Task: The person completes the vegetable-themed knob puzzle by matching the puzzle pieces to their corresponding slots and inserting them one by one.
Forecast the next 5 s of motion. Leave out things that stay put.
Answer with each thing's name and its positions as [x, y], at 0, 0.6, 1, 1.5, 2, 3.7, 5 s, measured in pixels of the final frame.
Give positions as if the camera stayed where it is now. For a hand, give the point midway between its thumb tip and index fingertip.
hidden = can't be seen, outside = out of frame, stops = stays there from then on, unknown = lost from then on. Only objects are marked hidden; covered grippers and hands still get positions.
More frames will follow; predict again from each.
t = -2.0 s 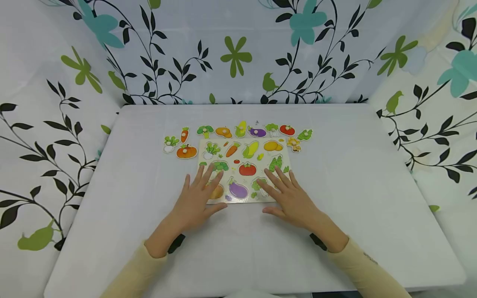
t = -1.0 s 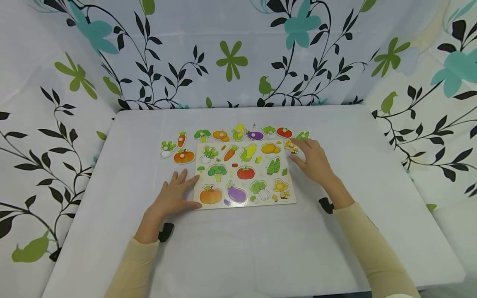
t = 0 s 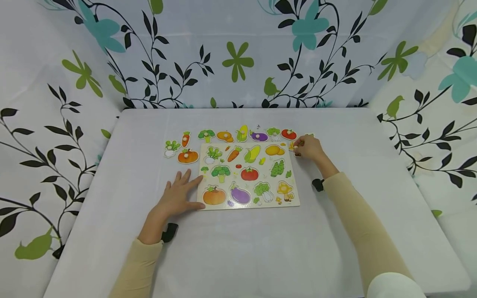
yellow cartoon character puzzle piece: [294, 147] [292, 166] [286, 189] stops
green pea pod puzzle piece: [309, 136] [309, 136] [309, 136] [309, 136] [309, 136] [277, 168] [275, 168]
right hand: [291, 148] [290, 167] [282, 188] [280, 192] [283, 175] [275, 165] [272, 169]

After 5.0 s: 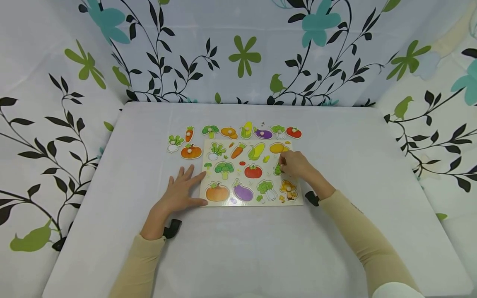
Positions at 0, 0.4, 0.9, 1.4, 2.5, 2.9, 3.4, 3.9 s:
red tomato puzzle piece: [294, 132] [294, 132] [293, 132] [293, 131] [252, 171] stops
right hand: [277, 167] [276, 159] [291, 131] [291, 131] [249, 170] [247, 171] [256, 152] [274, 131]

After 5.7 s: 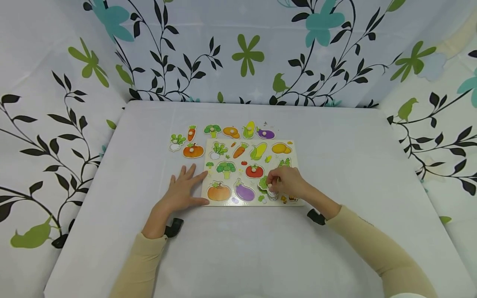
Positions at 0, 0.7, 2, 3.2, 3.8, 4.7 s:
purple eggplant puzzle piece: [265, 133] [265, 133] [264, 133] [243, 191] stops
right hand: [265, 186] [262, 191] [260, 132] [238, 191] [237, 193] [248, 128]

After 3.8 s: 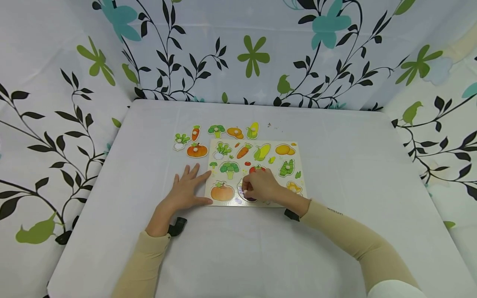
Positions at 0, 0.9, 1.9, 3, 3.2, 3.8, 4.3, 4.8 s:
yellow corn puzzle piece: [253, 131] [253, 131] [257, 137] [261, 152] stops
orange-brown potato puzzle piece: [235, 132] [235, 132] [235, 132] [235, 132] [235, 132] [235, 133] [235, 132] [256, 132]
right hand: [241, 193] [252, 129] [255, 136] [256, 152] [253, 142] [233, 131] [231, 134] [253, 133]

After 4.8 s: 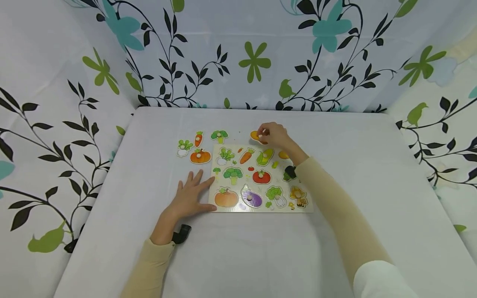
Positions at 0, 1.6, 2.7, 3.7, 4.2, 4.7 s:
orange-brown potato puzzle piece: [259, 137] [288, 153] stops
orange pumpkin puzzle piece: [200, 157] [200, 157] [200, 157] [201, 156] [211, 171] [226, 195]
right hand: [255, 137] [285, 153] unknown

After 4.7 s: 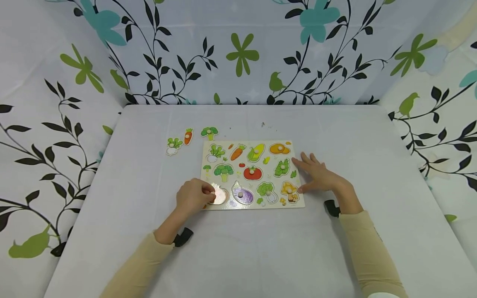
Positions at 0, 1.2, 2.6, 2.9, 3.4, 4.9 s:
white radish puzzle piece with green leaves: [174, 146] [173, 146] [216, 152] stops
orange carrot puzzle piece: [188, 137] [188, 137] [188, 137] [188, 137] [188, 137] [204, 133]
left hand: [211, 195] [166, 140] [207, 151] [209, 154] [206, 143] [200, 133]

